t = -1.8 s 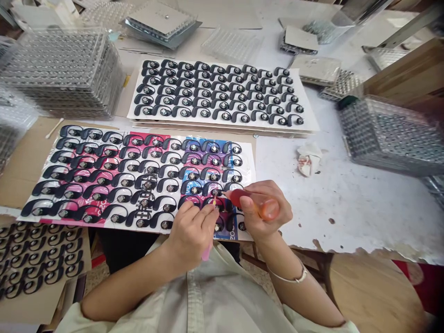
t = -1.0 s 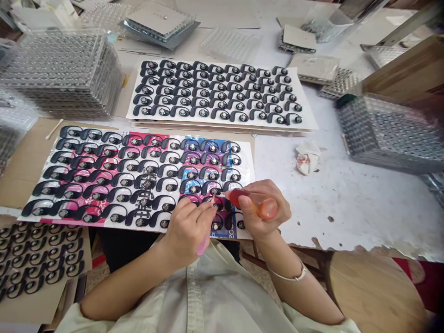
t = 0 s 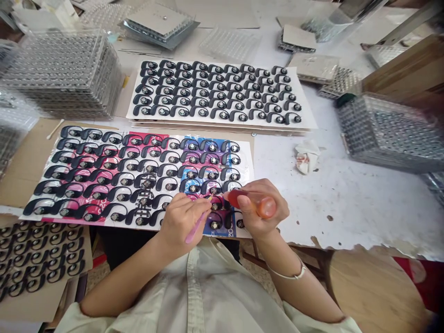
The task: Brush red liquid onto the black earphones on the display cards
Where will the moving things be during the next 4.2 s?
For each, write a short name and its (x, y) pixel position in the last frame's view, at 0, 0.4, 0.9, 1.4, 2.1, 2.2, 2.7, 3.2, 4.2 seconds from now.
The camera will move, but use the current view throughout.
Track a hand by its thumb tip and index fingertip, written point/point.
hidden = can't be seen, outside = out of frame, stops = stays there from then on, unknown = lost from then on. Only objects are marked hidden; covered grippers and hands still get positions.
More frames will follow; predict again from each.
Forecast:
squeeze bottle of red liquid: (251, 202) (250, 201) (248, 201) (250, 205) (245, 203) (244, 203) (295, 181) (265, 153) (238, 171)
small pink-handled brush: (198, 222) (197, 220) (195, 210) (195, 199) (194, 197) (193, 197) (196, 203) (205, 202) (209, 204)
left hand: (207, 210)/(214, 208) (205, 209)/(214, 207) (207, 202)/(212, 202) (205, 197)/(210, 196) (205, 196)/(209, 197) (205, 196)/(208, 196) (207, 201)/(213, 201) (207, 192)/(217, 190) (213, 191)/(217, 192)
right hand: (237, 195)/(244, 193) (237, 195)/(243, 193) (234, 195)/(240, 194) (238, 200)/(244, 194) (231, 198)/(238, 193) (231, 198)/(238, 192) (299, 167)/(283, 175) (262, 143)/(257, 143) (223, 169)/(229, 164)

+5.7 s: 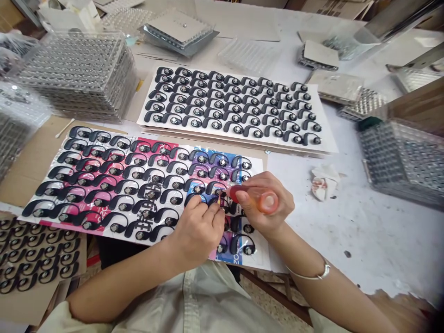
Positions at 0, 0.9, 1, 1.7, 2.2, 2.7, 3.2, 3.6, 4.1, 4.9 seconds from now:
squeeze bottle of red liquid: (253, 197) (261, 210) (260, 210) (257, 211) (258, 212) (259, 213) (260, 212) (259, 211) (260, 214) (260, 210)
small pink-handled brush: (216, 227) (211, 225) (211, 225) (211, 225) (210, 226) (211, 226) (210, 225) (210, 225) (209, 225) (205, 223)
left hand: (218, 214)/(223, 211) (213, 216)/(224, 211) (213, 214)/(223, 212) (215, 215)/(224, 211) (213, 216)/(223, 211) (212, 213)/(224, 212) (211, 211)/(222, 213) (214, 211)/(223, 213) (212, 212)/(222, 212) (209, 211)/(222, 211)
right hand: (236, 192)/(243, 187) (242, 210)/(252, 196) (241, 209)/(249, 194) (238, 207)/(247, 195) (240, 209)/(248, 197) (240, 209)/(249, 199) (241, 209)/(250, 198) (240, 208)/(249, 196) (241, 210)/(249, 199) (245, 208)/(250, 198)

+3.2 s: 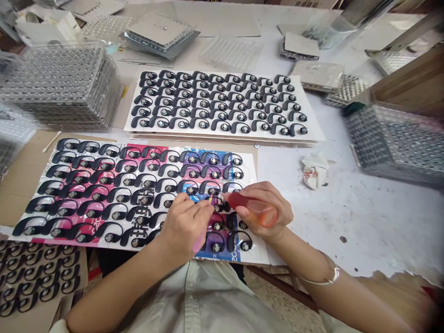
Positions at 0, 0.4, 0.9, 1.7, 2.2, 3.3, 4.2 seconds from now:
squeeze bottle of red liquid: (251, 207) (250, 206) (251, 209) (251, 205) (251, 206) (239, 217) (281, 136)
small pink-handled brush: (204, 225) (204, 225) (203, 225) (199, 223) (197, 219) (193, 201) (204, 202)
left hand: (204, 211)/(215, 212) (206, 211)/(216, 212) (205, 211)/(215, 211) (202, 211)/(214, 209) (204, 207)/(212, 208) (205, 199)/(208, 198) (212, 189)/(219, 190)
right hand: (233, 206)/(240, 194) (232, 205)/(239, 192) (233, 207)/(239, 196) (236, 204)/(240, 194) (236, 205)/(239, 194) (222, 221)/(229, 204) (280, 123)/(281, 131)

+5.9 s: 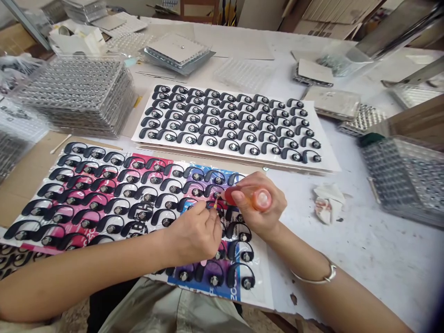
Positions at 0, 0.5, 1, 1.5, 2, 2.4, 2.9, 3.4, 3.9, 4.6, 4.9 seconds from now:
squeeze bottle of red liquid: (248, 197) (250, 198) (253, 198) (265, 212) (260, 209) (257, 208) (260, 210) stops
small pink-handled brush: (210, 232) (209, 233) (209, 233) (206, 232) (206, 233) (207, 232) (207, 232) (207, 232) (203, 223) (199, 209) (197, 206)
left hand: (219, 224)/(218, 220) (219, 223)/(219, 218) (216, 222)/(219, 216) (214, 217)/(216, 217) (215, 218)/(217, 216) (215, 218)/(216, 217) (215, 218)/(216, 217) (215, 217)/(216, 217) (210, 211)/(216, 214) (211, 205)/(212, 210) (212, 203)/(214, 208)
right hand: (232, 191)/(239, 188) (232, 192)/(240, 188) (235, 191)/(242, 191) (253, 209)/(259, 197) (243, 206)/(250, 195) (240, 206)/(248, 196) (242, 207)/(250, 197) stops

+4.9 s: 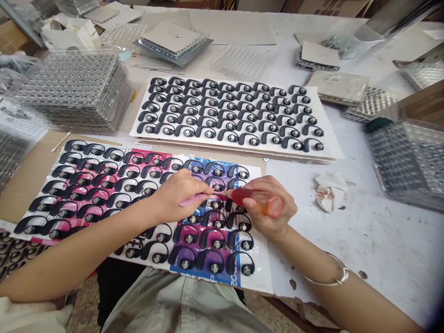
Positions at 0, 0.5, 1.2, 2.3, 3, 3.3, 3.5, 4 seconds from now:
squeeze bottle of red liquid: (257, 201) (256, 200) (255, 200) (246, 217) (256, 202) (265, 193) (308, 148) (267, 153)
small pink-handled brush: (196, 198) (196, 194) (195, 192) (195, 193) (195, 209) (195, 210) (193, 199) (205, 201)
left hand: (211, 195)/(214, 199) (210, 195)/(214, 198) (208, 192)/(214, 196) (209, 193)/(213, 195) (206, 201)/(213, 202) (207, 201)/(214, 204) (210, 193)/(215, 191) (216, 187)/(219, 186)
right hand: (242, 198)/(246, 188) (244, 198)/(247, 188) (241, 199)/(245, 188) (227, 223)/(235, 204) (240, 202)/(248, 189) (265, 186)/(263, 182) (319, 124)/(299, 141) (260, 143)/(259, 146)

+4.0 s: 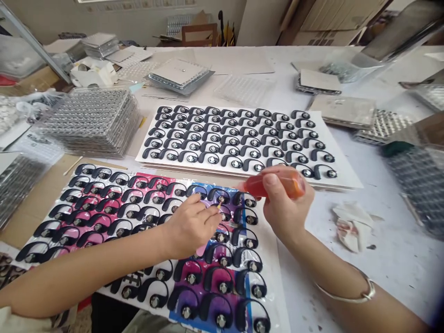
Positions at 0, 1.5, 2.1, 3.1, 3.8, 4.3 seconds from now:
squeeze bottle of red liquid: (272, 185) (249, 200) (251, 200) (258, 204) stops
right hand: (263, 175)/(263, 176) (232, 194)/(239, 196) (233, 193)/(241, 196) (240, 200)/(250, 194) stops

